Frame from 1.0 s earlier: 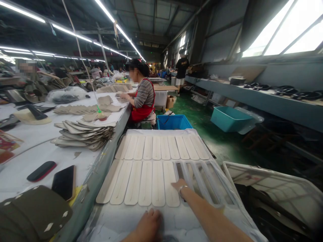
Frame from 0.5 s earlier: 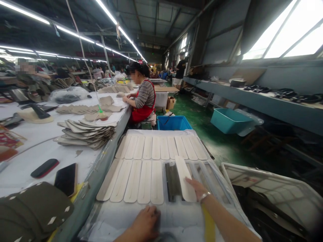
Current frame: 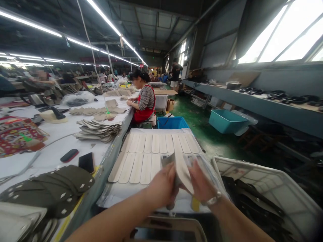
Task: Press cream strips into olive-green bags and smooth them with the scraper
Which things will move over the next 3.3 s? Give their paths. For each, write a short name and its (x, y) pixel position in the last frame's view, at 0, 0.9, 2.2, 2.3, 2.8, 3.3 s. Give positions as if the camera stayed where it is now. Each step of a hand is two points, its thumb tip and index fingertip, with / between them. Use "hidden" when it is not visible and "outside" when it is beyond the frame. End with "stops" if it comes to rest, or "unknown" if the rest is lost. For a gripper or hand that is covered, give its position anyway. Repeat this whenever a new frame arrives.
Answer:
cream strip: (178, 173) (176, 203) (152, 241) (150, 241) (155, 241) (164, 241)
olive-green bag: (167, 229) outside outside outside (149, 221) (159, 226)
left hand: (178, 187)/(179, 165) outside/(147, 235) outside/(127, 220) (120, 240)/(125, 214) outside outside

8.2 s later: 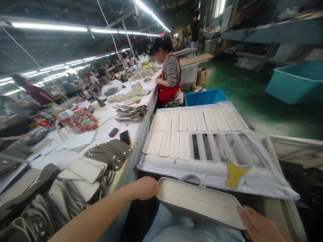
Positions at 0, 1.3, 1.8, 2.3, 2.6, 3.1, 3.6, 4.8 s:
cream strip: (199, 202) (198, 203) (198, 203) (199, 202) (198, 202) (191, 202) (190, 200) (193, 200)
olive-green bag: (198, 214) (197, 212) (197, 213) (199, 208) (198, 209) (190, 207) (189, 205) (193, 206)
left hand: (158, 189)/(154, 196) (159, 189)/(155, 194) (156, 181)/(154, 191) (163, 182)/(156, 189) (176, 191)/(171, 193) (226, 240)/(229, 223) outside/(229, 221) (164, 187)/(167, 180)

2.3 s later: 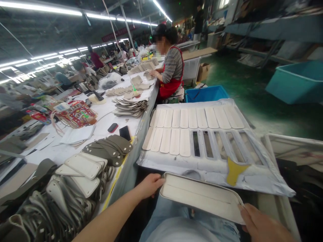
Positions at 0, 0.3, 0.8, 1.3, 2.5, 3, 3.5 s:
cream strip: (202, 199) (202, 200) (194, 199) (193, 198) (197, 198) (206, 206) (209, 210)
olive-green bag: (202, 205) (202, 207) (193, 204) (192, 202) (196, 203) (206, 212) (209, 217)
left hand: (165, 180)/(159, 186) (180, 189)/(175, 190) (230, 237)/(232, 220) outside/(233, 218) (168, 184)/(170, 177) (218, 195)/(226, 201) (226, 203)/(230, 206)
right hand: (241, 215)/(239, 215) (240, 212)/(254, 230) (249, 210)/(252, 224) (244, 206)/(249, 215) (237, 208)/(228, 196) (232, 196)/(233, 200) (235, 199)/(239, 206)

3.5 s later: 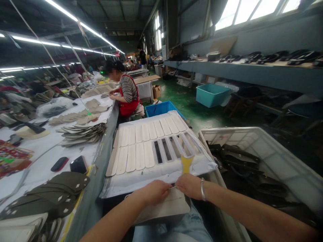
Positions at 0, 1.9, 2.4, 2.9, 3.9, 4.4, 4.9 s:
cream strip: (161, 207) (152, 202) (147, 201) (156, 200) (153, 205) (153, 205) (149, 204)
olive-green bag: (161, 214) (151, 208) (147, 205) (155, 205) (153, 199) (153, 200) (149, 200)
left hand: (170, 194)/(174, 195) (136, 197)/(148, 189) (124, 198)/(134, 190) (125, 202)/(133, 191) (169, 214)/(172, 217) (168, 210)/(170, 212) (163, 210)/(164, 209)
right hand: (177, 186)/(181, 191) (149, 189)/(150, 194) unknown

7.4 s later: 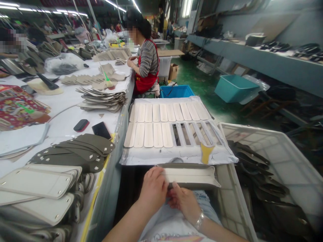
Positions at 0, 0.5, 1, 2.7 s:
cream strip: (185, 176) (184, 174) (192, 181) hidden
olive-green bag: (186, 184) (184, 182) (193, 189) hidden
yellow scraper: (206, 153) (206, 153) (206, 153) (215, 179)
left hand: (165, 181)/(166, 185) (154, 181)/(155, 185) (166, 186)/(166, 167) unknown
right hand: (171, 181)/(168, 194) (162, 179)/(158, 193) (177, 185)/(175, 208) (223, 162)/(224, 170)

